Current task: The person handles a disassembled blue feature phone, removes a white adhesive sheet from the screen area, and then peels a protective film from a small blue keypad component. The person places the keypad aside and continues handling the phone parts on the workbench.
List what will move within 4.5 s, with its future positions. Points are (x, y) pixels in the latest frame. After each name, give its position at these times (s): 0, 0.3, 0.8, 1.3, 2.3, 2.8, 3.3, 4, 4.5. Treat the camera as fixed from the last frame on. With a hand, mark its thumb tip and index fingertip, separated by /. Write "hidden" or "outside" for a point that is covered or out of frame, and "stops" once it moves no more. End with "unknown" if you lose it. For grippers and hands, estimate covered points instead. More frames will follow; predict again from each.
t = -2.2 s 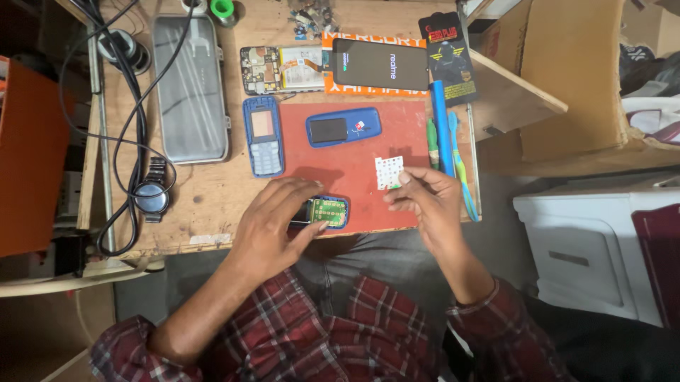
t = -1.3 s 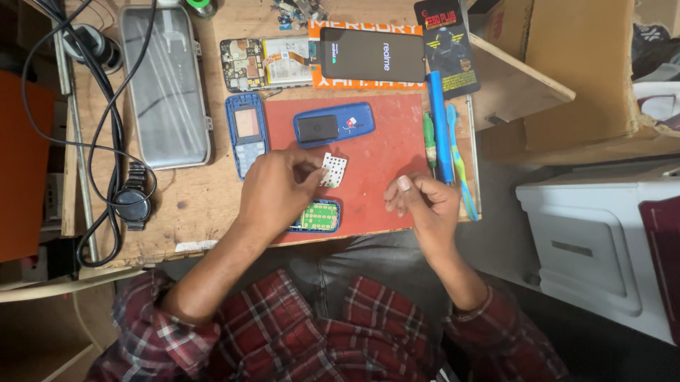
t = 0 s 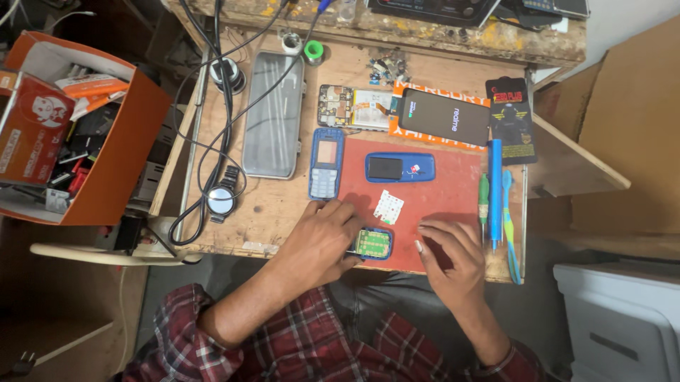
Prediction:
right hand: (421, 242)/(423, 229) (419, 241)/(421, 230) (440, 237)/(443, 231) (435, 237)/(435, 232) (439, 254)/(439, 250) (441, 253)/(444, 249) (430, 255)/(430, 252) (393, 265)/(392, 256) (397, 266)/(391, 256)

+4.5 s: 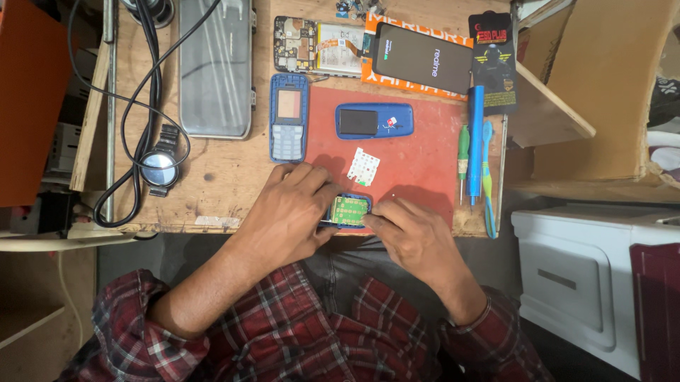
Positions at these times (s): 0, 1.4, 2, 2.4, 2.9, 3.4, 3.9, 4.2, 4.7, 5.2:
left hand: (332, 234)/(336, 194) (332, 236)/(338, 189) (328, 236)/(354, 217) stops
right hand: (374, 228)/(368, 218) (381, 222)/(380, 217) (372, 223)/(372, 218) (370, 222)/(380, 224) (368, 221)/(380, 227) (370, 223)/(379, 229) (367, 223)/(377, 230) (361, 224)/(370, 230) (369, 223)/(374, 230) (368, 225)/(375, 231)

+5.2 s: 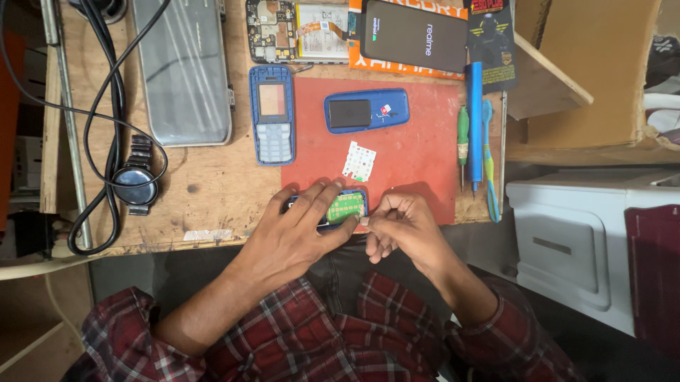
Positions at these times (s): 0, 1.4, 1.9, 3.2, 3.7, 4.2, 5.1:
white keypad dome sheet: (359, 161) (359, 161) (359, 161) (359, 161) (357, 159) (349, 227) (344, 262)
blue feature phone body with green circuit board: (327, 208) (333, 206) (335, 208) (342, 209) stops
left hand: (330, 237)/(352, 216) (326, 233)/(351, 214) (329, 234)/(336, 210) (339, 202)/(348, 167) (328, 206)/(345, 167) (337, 238)/(347, 235) (334, 271)/(342, 279)
right hand: (367, 219)/(375, 225) (371, 211)/(377, 217) (383, 202)/(386, 205) (422, 179)/(389, 146) (371, 174)/(372, 149) (378, 245)/(380, 230) (366, 270)/(356, 251)

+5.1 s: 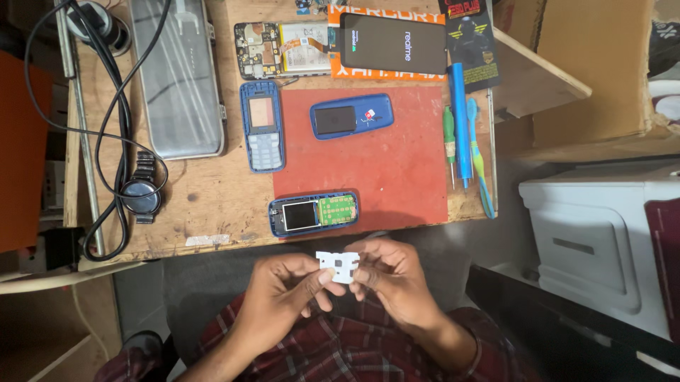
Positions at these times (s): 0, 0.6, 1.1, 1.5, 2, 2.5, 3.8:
white keypad dome sheet: (338, 265) (346, 255) (342, 213) (340, 217) stops
left hand: (325, 274)/(334, 281) (332, 280)/(335, 261) (310, 266)/(316, 225) (312, 272)/(324, 224) (317, 271)/(326, 218) (316, 270)/(323, 216) (311, 264)/(324, 218)
right hand: (358, 271)/(348, 254) (366, 257)/(361, 248) (360, 210)/(364, 185) (355, 215)/(362, 181) stops

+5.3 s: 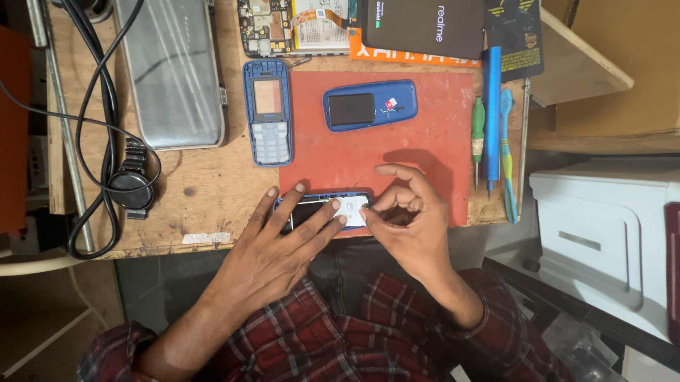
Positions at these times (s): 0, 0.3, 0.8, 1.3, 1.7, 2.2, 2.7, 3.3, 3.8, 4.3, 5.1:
white keypad dome sheet: (348, 211) (349, 211) (347, 211) (349, 210) (348, 210) (348, 210) (347, 210) (346, 205) (347, 208) (347, 212) (339, 197)
left hand: (309, 261)/(341, 221) (307, 261)/(341, 221) (304, 260)/(338, 219) (305, 263)/(343, 221) (306, 262)/(347, 221) (309, 263)/(348, 222) (315, 255)/(359, 221) (322, 267)/(351, 214) (332, 268)/(358, 215) (349, 270)/(356, 219) (355, 282)/(360, 224)
right hand: (365, 211)/(379, 168) (364, 212)/(378, 169) (375, 202)/(379, 162) (371, 203)/(363, 190) (365, 205)/(360, 193) (363, 204)/(358, 191) (364, 204)/(361, 191) (370, 230)/(361, 195) (382, 223)/(362, 195) (387, 224)/(359, 196) (350, 246)/(319, 228)

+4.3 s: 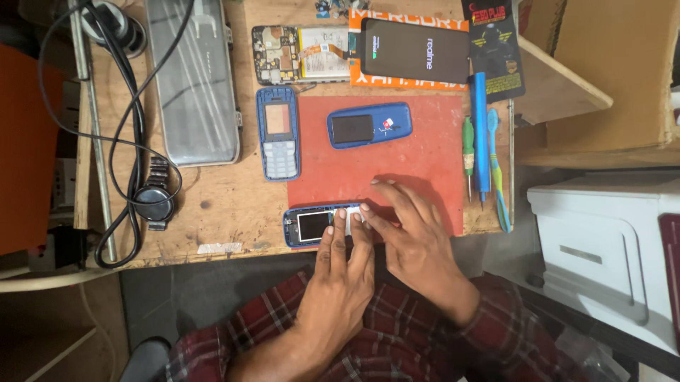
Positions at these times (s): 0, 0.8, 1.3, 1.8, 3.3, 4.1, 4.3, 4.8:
white keypad dome sheet: (352, 220) (344, 208) (344, 207) (343, 206) hidden hidden (344, 208) (349, 209)
left hand: (355, 276)/(360, 226) (361, 289)/(364, 233) (357, 290)/(358, 235) (360, 295)/(362, 238) (358, 294)/(355, 238) stops
right hand: (389, 231)/(363, 203) (355, 250)/(327, 234) (340, 246)/(300, 220) (344, 257)/(305, 240) (335, 248)/(298, 220) (346, 247)/(315, 220) (347, 243)/(313, 233) (346, 243)/(319, 219)

